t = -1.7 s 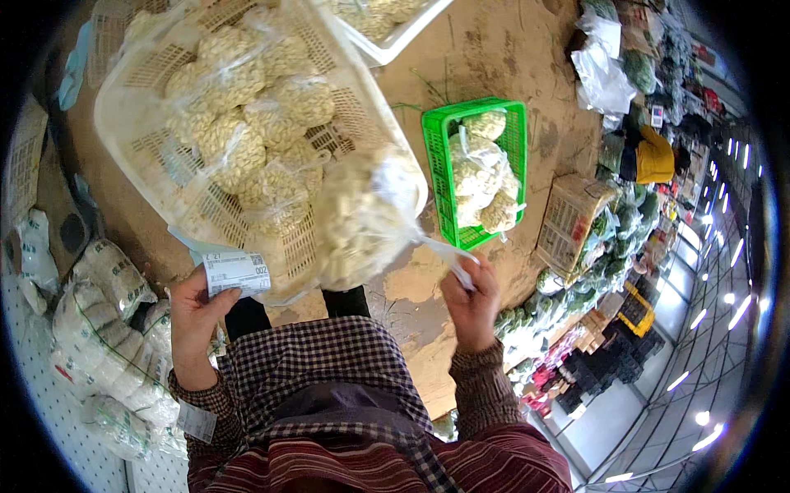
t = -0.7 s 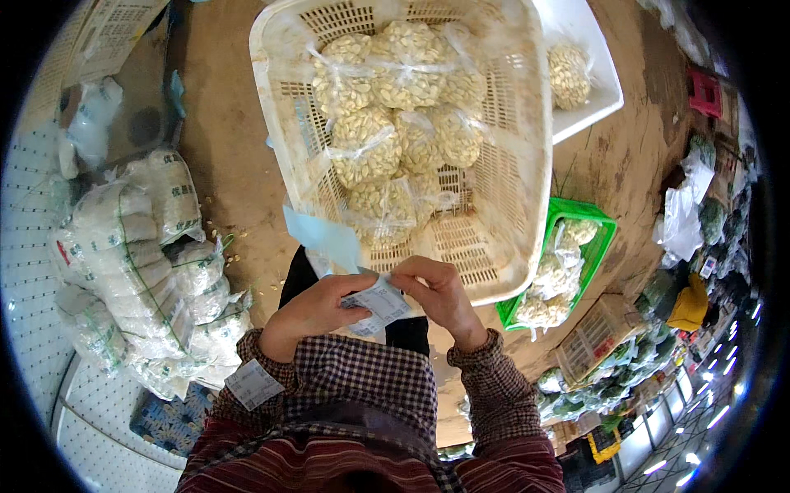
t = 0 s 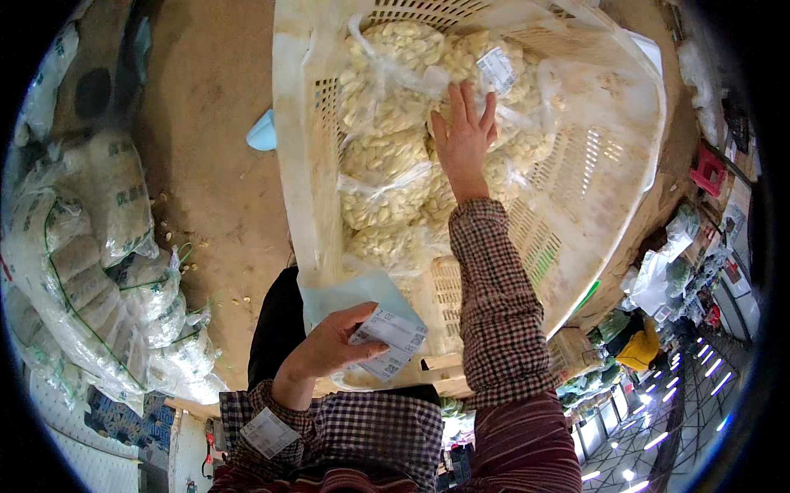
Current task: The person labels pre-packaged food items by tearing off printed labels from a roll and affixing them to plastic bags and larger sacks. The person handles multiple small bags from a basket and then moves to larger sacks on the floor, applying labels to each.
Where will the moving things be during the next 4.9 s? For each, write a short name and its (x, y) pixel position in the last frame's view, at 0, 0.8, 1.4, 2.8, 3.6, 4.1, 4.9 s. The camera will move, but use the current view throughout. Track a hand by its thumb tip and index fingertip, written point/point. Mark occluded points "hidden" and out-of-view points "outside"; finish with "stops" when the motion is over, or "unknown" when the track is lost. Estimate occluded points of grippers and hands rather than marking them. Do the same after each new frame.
strip of printed labels on blue backing: (385, 330) (391, 412) (485, 463) (355, 347) (423, 432) (459, 444) (401, 469)
clear bag of peeled garlic: (496, 81) (533, 307) (589, 391) hidden hidden hidden hidden
clear bag of peeled garlic: (385, 170) (385, 170) (385, 170) (385, 170) (564, 360) (552, 331) (552, 331)
white printed label: (495, 70) (595, 318) hidden hidden hidden hidden hidden
white printed label: hidden hidden (414, 329) (367, 158) (601, 428) hidden hidden
white printed label: hidden hidden hidden hidden hidden (476, 465) outside
left hand: (385, 350)/(393, 318) (385, 426)/(395, 406) (472, 479)/(486, 463) (355, 367)/(366, 339) (418, 446)/(427, 425) (455, 472)/(472, 440) outside/(411, 463)
right hand: (442, 108)/(465, 82) (598, 359)/(601, 354) (581, 408)/(580, 399) (409, 176)/(415, 155) (574, 459)/(560, 463) (478, 453)/(473, 451) (453, 465)/(470, 458)

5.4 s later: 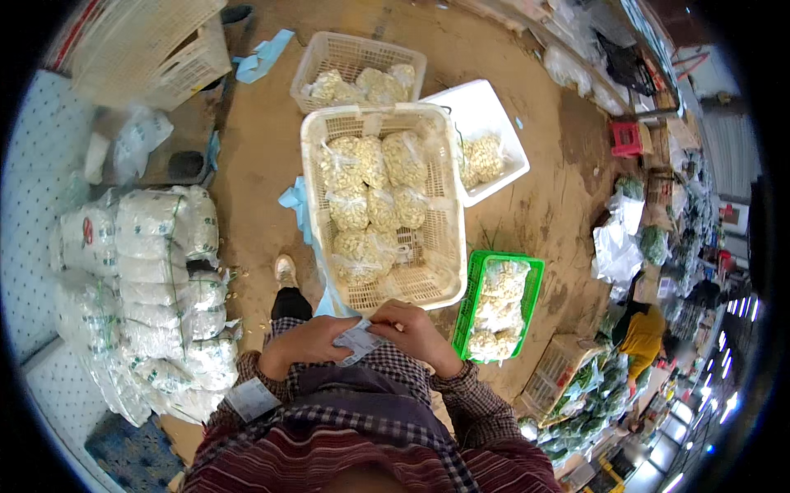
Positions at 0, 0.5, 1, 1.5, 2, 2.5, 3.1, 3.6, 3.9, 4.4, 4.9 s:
strip of printed labels on blue backing: (354, 339) (99, 208) hidden (211, 78) (287, 74) (288, 63) (290, 95) (283, 102) (279, 103) (279, 107) (273, 110)
clear bag of peeled garlic: (349, 95) (349, 95) (349, 95) (349, 95) (349, 95) (349, 95) (349, 95) (349, 95) (353, 96) (360, 107) (347, 101)
white printed label: (358, 338) (359, 256) (309, 200) (329, 94) (326, 81) (324, 71) stops
white printed label: hidden hidden hidden hidden (286, 78) (290, 67) (352, 92) (353, 104) (358, 100) (361, 105) hidden
left hand: (351, 352)/(367, 321) (80, 243)/(82, 228) unknown
right hand: (375, 329)/(377, 321) (379, 258)/(374, 252) (318, 194)/(316, 198) (333, 90)/(335, 97) (334, 89)/(334, 81) (310, 58)/(311, 51) (358, 85)/(356, 88) (340, 115)/(344, 106) (348, 105)/(356, 103) (342, 125)/(342, 121) (321, 107)/(324, 100)

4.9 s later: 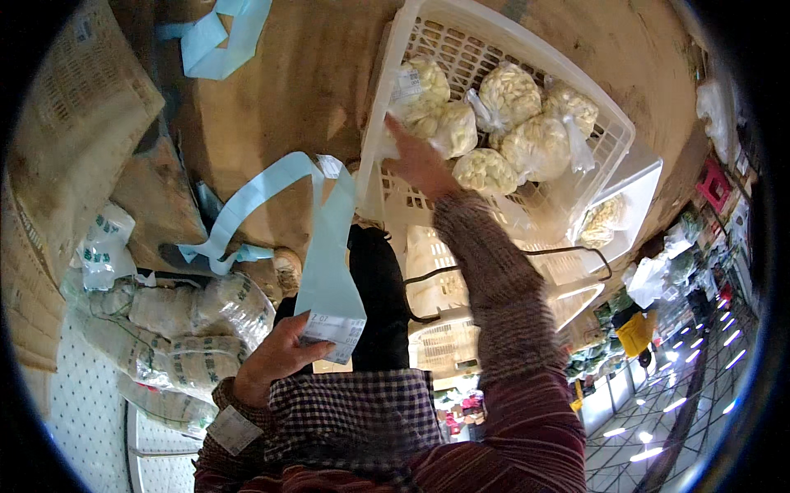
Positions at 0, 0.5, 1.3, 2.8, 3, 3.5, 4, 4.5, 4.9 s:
strip of printed labels on blue backing: (330, 308) (257, 373) outside outside outside outside outside (337, 416) (331, 415)
clear bag of peeled garlic: (418, 89) (445, 159) (384, 468) (552, 327) (552, 327) (552, 327) (552, 327) hidden hidden
clear bag of peeled garlic: (447, 128) (493, 182) (397, 453) (535, 344) (535, 344) (535, 344) (535, 344) hidden hidden
white printed label: (406, 83) (516, 210) outside hidden hidden hidden hidden hidden hidden
white printed label: hidden hidden hidden hidden hidden hidden (322, 423) (418, 285) (481, 174)
left hand: (330, 349)/(334, 321) (261, 400)/(225, 356) outside outside outside outside outside (344, 469)/(335, 446) (337, 456)/(327, 430)
right hand: (396, 156)/(398, 127) (491, 257)/(470, 252) outside outside outside outside outside (520, 155)/(517, 149) (461, 200)/(470, 179)

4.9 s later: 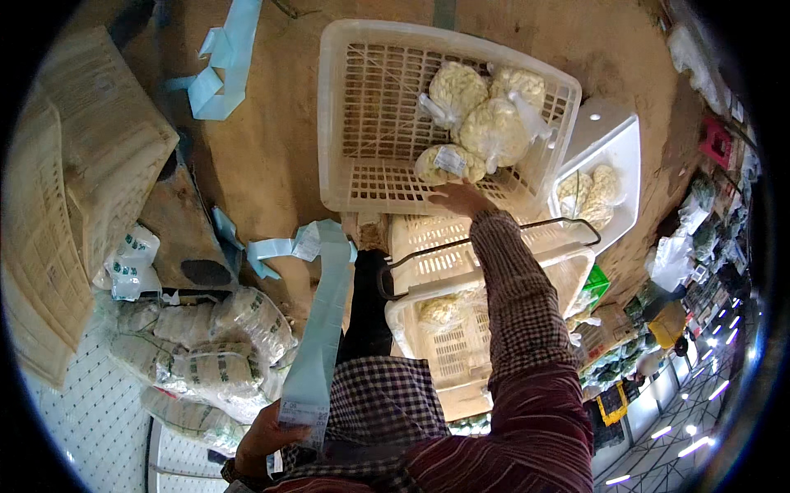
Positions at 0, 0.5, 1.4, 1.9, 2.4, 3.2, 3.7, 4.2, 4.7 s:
strip of printed labels on blue backing: (309, 388) (269, 404) outside outside outside outside outside stops
clear bag of peeled garlic: (448, 165) (444, 141) (552, 386) (550, 377) stops
left hand: (310, 429)/(306, 405) (277, 441)/(270, 414) outside outside outside outside outside stops
right hand: (434, 189)/(443, 170) (464, 183)/(462, 185) (545, 443)/(546, 441) outside outside outside outside outside outside

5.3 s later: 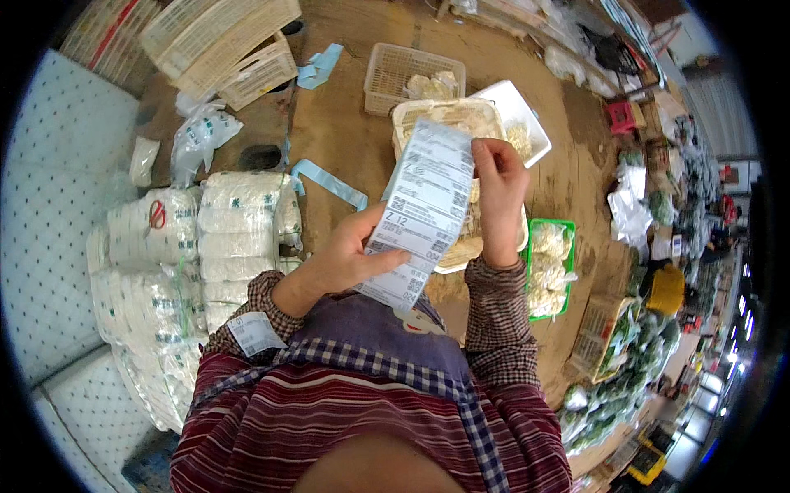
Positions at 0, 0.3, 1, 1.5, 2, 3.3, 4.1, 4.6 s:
strip of printed labels on blue backing: (420, 212) (402, 239) (397, 231) (389, 242) (382, 233) (477, 162) (370, 105) (306, 97)
clear bag of peeled garlic: hidden (409, 147) (409, 147) (409, 147) (409, 147) (567, 232) (466, 127) hidden
white printed label: hidden (389, 253) (401, 188) (405, 164) (405, 164) hidden hidden hidden
left hand: (406, 258)/(416, 216) (407, 243)/(411, 225) (400, 237)/(390, 242) (399, 246)/(385, 256) (388, 245)/(380, 248) (474, 171)/(469, 147) (360, 149)/(364, 112) (304, 128)/(310, 103)
right hand: (485, 147)/(480, 149) (427, 228)/(430, 217) (422, 158)/(422, 157) (392, 174)/(391, 168) (412, 176)/(409, 180) (587, 236)/(584, 235) (403, 88)/(399, 97) (334, 81)/(327, 84)

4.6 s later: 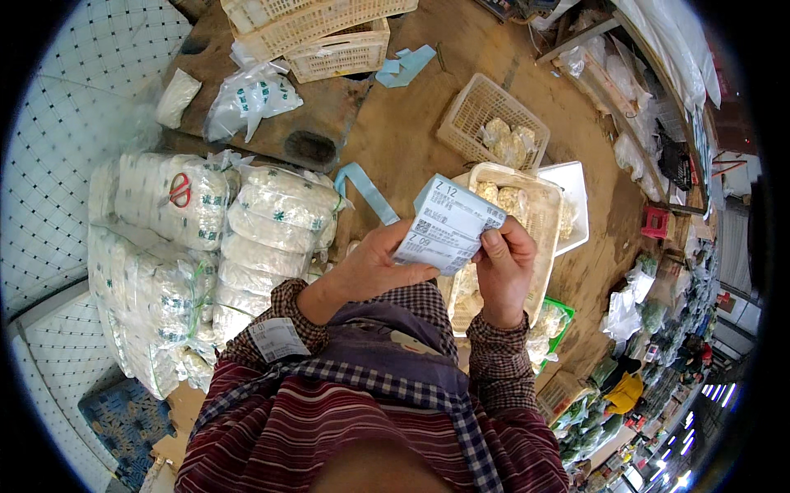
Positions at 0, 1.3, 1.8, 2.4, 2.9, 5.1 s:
strip of printed labels on blue backing: (447, 226) (478, 128) (461, 142) (454, 151) (441, 154) (542, 349)
clear bag of peeled garlic: (507, 149) (507, 149) (507, 149) (507, 149) (505, 151) (593, 387)
white printed label: (459, 207) (461, 150) (487, 153) (506, 156) (504, 151) hidden
left hand: (433, 271)/(446, 231) (479, 135)/(473, 135) (465, 141)/(458, 143) (460, 150)/(451, 154) (442, 158)/(438, 160) (545, 322)/(548, 323)
right hand: (489, 229)/(479, 227) (485, 126)/(485, 127) (502, 163)/(501, 165) (520, 159)/(517, 160) (499, 164)/(499, 166) (562, 350)/(555, 351)

